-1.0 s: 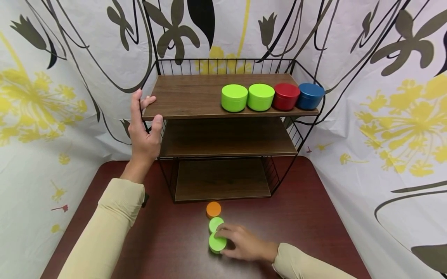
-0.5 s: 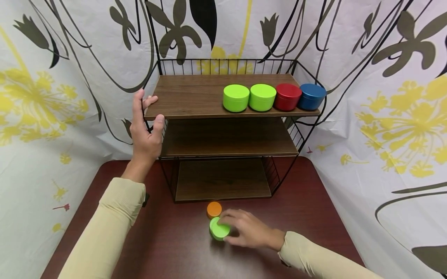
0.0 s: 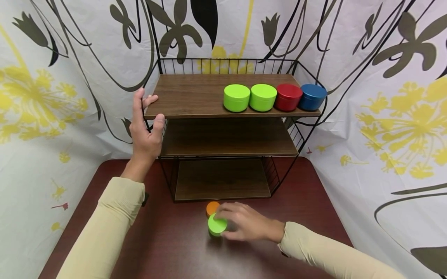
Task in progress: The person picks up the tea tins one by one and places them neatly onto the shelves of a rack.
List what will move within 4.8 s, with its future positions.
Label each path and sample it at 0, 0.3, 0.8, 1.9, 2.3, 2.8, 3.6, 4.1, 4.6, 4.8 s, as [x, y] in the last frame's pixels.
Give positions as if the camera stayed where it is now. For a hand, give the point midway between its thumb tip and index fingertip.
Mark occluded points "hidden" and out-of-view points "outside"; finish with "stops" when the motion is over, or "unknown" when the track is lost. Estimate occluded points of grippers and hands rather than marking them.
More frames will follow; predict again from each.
lime green round tea tin: [218, 225] [216, 221] [214, 219] [205, 186] [202, 176] [201, 145] [203, 106] [204, 99] [208, 98] [208, 99]
right hand: [222, 227] [221, 225] [219, 222] [210, 189] [206, 179] [206, 145] [206, 108] [207, 99] stops

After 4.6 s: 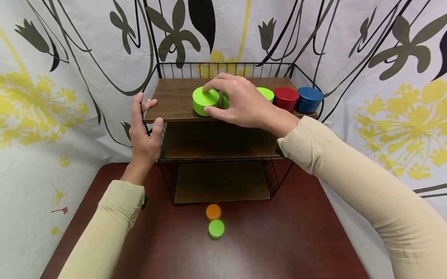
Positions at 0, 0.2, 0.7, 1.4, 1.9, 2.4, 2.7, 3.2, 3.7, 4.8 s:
right hand: [208, 101] [208, 101] [211, 99] [212, 97] [206, 127] [210, 162] [211, 187] [214, 211] [216, 221] [219, 231]

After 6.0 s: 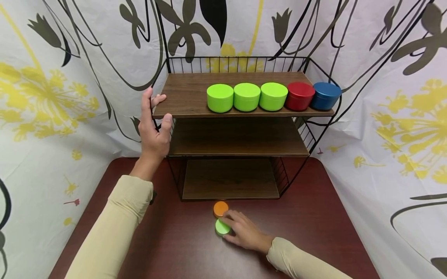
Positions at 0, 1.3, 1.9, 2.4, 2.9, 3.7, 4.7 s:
lime green round tea tin: [223, 227] [221, 229] [222, 222] [224, 213] [229, 209] [215, 183] [195, 128]
right hand: [224, 228] [222, 231] [224, 223] [226, 214] [230, 210] [216, 183] [196, 126]

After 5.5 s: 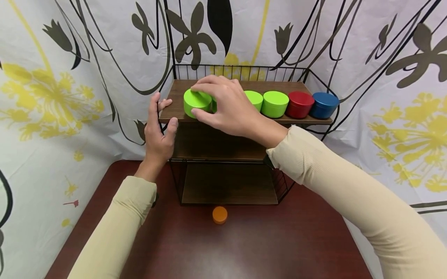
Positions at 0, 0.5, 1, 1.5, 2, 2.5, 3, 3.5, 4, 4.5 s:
right hand: [196, 100] [196, 100] [197, 98] [206, 87] [212, 116] [212, 156] [211, 185] [213, 195] [215, 202] [215, 212]

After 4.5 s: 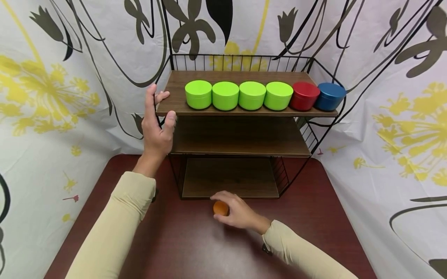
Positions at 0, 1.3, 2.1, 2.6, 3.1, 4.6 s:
orange round tea tin: [221, 208] [220, 209] [219, 212] [217, 211] [214, 205] [200, 172]
right hand: [216, 208] [219, 210] [219, 213] [216, 212] [212, 206] [198, 168]

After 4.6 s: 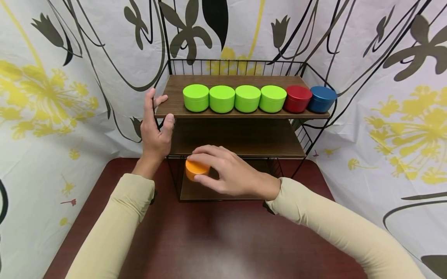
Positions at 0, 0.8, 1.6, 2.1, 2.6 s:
orange round tea tin: [198, 169] [180, 137] [171, 99] stops
right hand: [196, 169] [178, 138] [166, 98] stops

